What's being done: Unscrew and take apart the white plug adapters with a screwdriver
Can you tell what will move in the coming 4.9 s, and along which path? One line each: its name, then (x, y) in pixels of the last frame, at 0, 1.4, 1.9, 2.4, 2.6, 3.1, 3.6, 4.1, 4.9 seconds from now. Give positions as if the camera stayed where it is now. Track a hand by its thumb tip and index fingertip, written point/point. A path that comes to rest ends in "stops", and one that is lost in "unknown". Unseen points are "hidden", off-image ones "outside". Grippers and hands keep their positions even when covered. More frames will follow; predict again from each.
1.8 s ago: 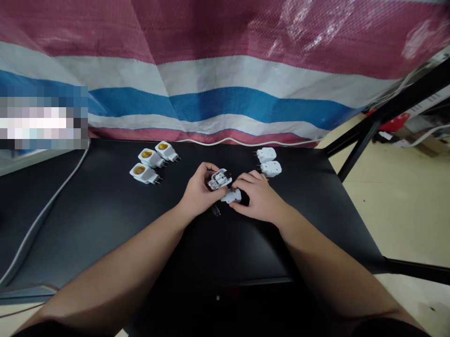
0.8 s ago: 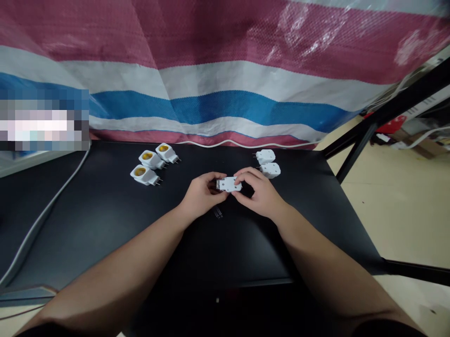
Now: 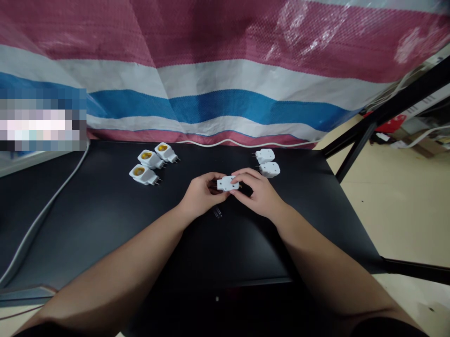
white plug adapter: (226, 184) (232, 183) (234, 181) (236, 187) (262, 183) (275, 185) stops
white adapter cover: (228, 183) (233, 182) (236, 180) (237, 185) (263, 181) (275, 183) stops
small screwdriver: (217, 213) (217, 213) (217, 213) (217, 213) (217, 213) (217, 213) (217, 213) (217, 213) (211, 205)
small brass piece: hidden hidden hidden hidden (241, 186) (241, 186) (240, 189) (268, 195) (269, 194)
left hand: (232, 195)/(229, 180) (230, 187)/(230, 174) (227, 179)/(223, 176) (228, 181)/(221, 182) (227, 183)/(220, 181) (227, 186)/(221, 183) (225, 187)/(222, 184) (225, 188)/(223, 186) (155, 178)/(137, 169)
right hand: (233, 189)/(231, 185) (234, 186)/(235, 174) (233, 183)/(235, 174) (237, 191)/(233, 179) (262, 191)/(260, 179) (271, 191)/(269, 179) (246, 201)/(240, 188) (277, 205)/(268, 196) (221, 216)/(210, 205)

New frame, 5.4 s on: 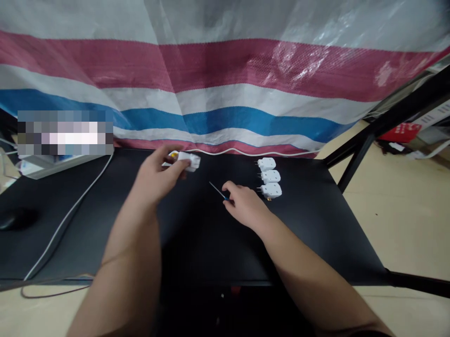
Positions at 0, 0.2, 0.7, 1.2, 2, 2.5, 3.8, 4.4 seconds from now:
white plug adapter with brass socket: (188, 162) (209, 167) (230, 194) (233, 197) (233, 198) (233, 198) (232, 202) (231, 207)
small screwdriver: (224, 197) (239, 188) (251, 166) (247, 175) (246, 177) (246, 178) (250, 190) (243, 188)
left hand: (189, 162)/(183, 152) (215, 172)/(206, 162) (232, 204)/(237, 186) (229, 209)/(236, 191) (215, 166)/(206, 182) (225, 177)/(203, 184) (244, 221)/(246, 206) (231, 222)/(242, 208)
right hand: (228, 202)/(222, 194) (237, 188)/(240, 183) (251, 161)/(255, 146) (246, 178)/(253, 163) (243, 181)/(249, 167) (244, 181)/(250, 167) (239, 188)/(246, 183) (243, 188)/(232, 181)

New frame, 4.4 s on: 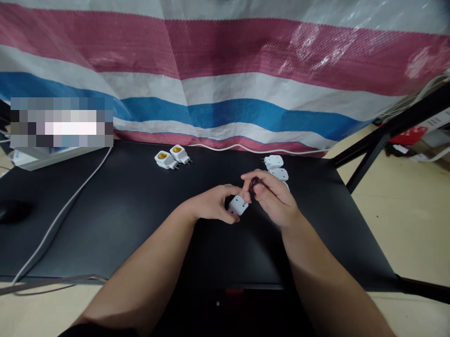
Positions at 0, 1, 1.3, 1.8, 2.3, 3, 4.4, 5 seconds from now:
small screwdriver: (252, 186) (252, 199) (259, 197) (260, 195) (261, 196) (255, 198) (255, 194) (254, 188)
left hand: (237, 221)/(249, 207) (230, 216)/(242, 209) (229, 215)/(244, 209) (229, 214)/(243, 209) (229, 214)/(245, 208) (236, 219)/(244, 209) (233, 218)/(250, 206) (232, 219)/(250, 206)
right hand: (254, 187)/(242, 178) (256, 191)/(254, 191) (268, 183)/(254, 191) (270, 181)/(257, 188) (272, 185)/(259, 190) (260, 183)/(250, 197) (264, 187)/(256, 190) (258, 182)/(248, 182)

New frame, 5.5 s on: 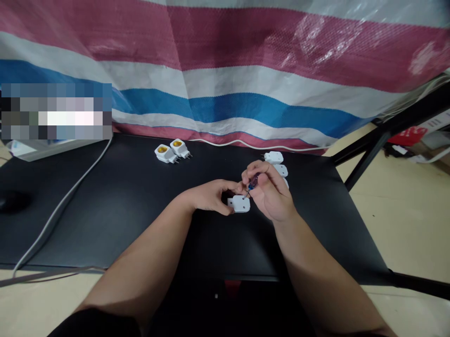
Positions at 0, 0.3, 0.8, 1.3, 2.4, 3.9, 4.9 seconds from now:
white plug adapter with brass socket: (239, 204) (239, 203) (239, 204) (239, 203) (232, 183) (235, 175) (233, 181)
small screwdriver: (251, 185) (257, 179) (257, 179) (256, 180) (260, 179) (219, 199) (219, 199)
left hand: (231, 212)/(244, 203) (232, 212)/(247, 203) (231, 212)/(246, 203) (230, 213)/(244, 203) (230, 193)/(241, 181) (238, 186)/(235, 161) (236, 187)/(235, 175)
right hand: (260, 174)/(252, 177) (263, 178)/(259, 176) (263, 179)/(256, 177) (258, 179)/(255, 177) (271, 164)/(262, 172) (236, 181)/(236, 167) (233, 191)/(235, 177)

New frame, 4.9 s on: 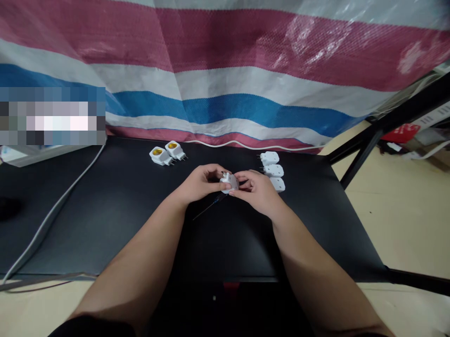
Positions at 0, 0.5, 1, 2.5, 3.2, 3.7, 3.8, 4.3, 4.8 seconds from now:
white plug adapter with brass socket: (229, 183) (228, 184) (229, 184) (201, 171) (206, 174) stops
small screwdriver: (216, 201) (216, 201) (216, 201) (234, 176) (239, 180) (239, 177) (243, 177) (239, 176) (238, 176)
left hand: (231, 188)/(231, 176) (229, 190)/(231, 177) (229, 189)/(227, 179) (201, 160)/(212, 159) (221, 176)/(217, 170) (222, 172)/(217, 173) stops
right hand: (229, 193)/(231, 178) (229, 195)/(230, 180) (229, 195)/(231, 180) (238, 174)/(236, 180) (240, 169)/(244, 188) (237, 174)/(241, 185) (237, 176)/(241, 179) (242, 170)/(243, 185) (242, 170)/(242, 182)

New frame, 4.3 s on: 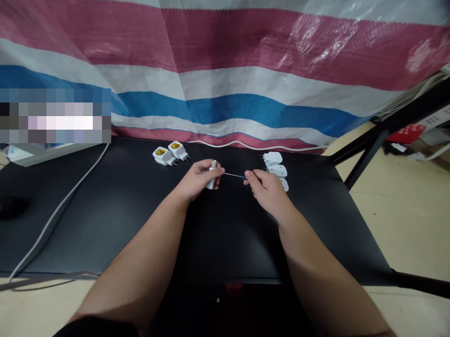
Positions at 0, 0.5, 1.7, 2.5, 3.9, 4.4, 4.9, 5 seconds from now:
white plug adapter with brass socket: (212, 177) (210, 178) (211, 179) (210, 178) (201, 166) (212, 171) (227, 178) (227, 178)
small screwdriver: (243, 177) (243, 177) (243, 178) (243, 178) (234, 192) (217, 207) (224, 211) (224, 211)
left hand: (227, 170)/(221, 173) (224, 171)/(220, 171) (226, 174)/(221, 175) (224, 175)/(220, 175) (205, 152)/(203, 157) (217, 157)/(217, 160) (230, 174)/(231, 166) (232, 178)/(230, 171)
right hand: (245, 171)/(246, 186) (246, 171)/(245, 183) (240, 178)/(242, 177) (242, 181)/(239, 179) (231, 195)/(233, 196) (215, 211)/(221, 202) (226, 186)/(230, 173) (227, 186)/(231, 173)

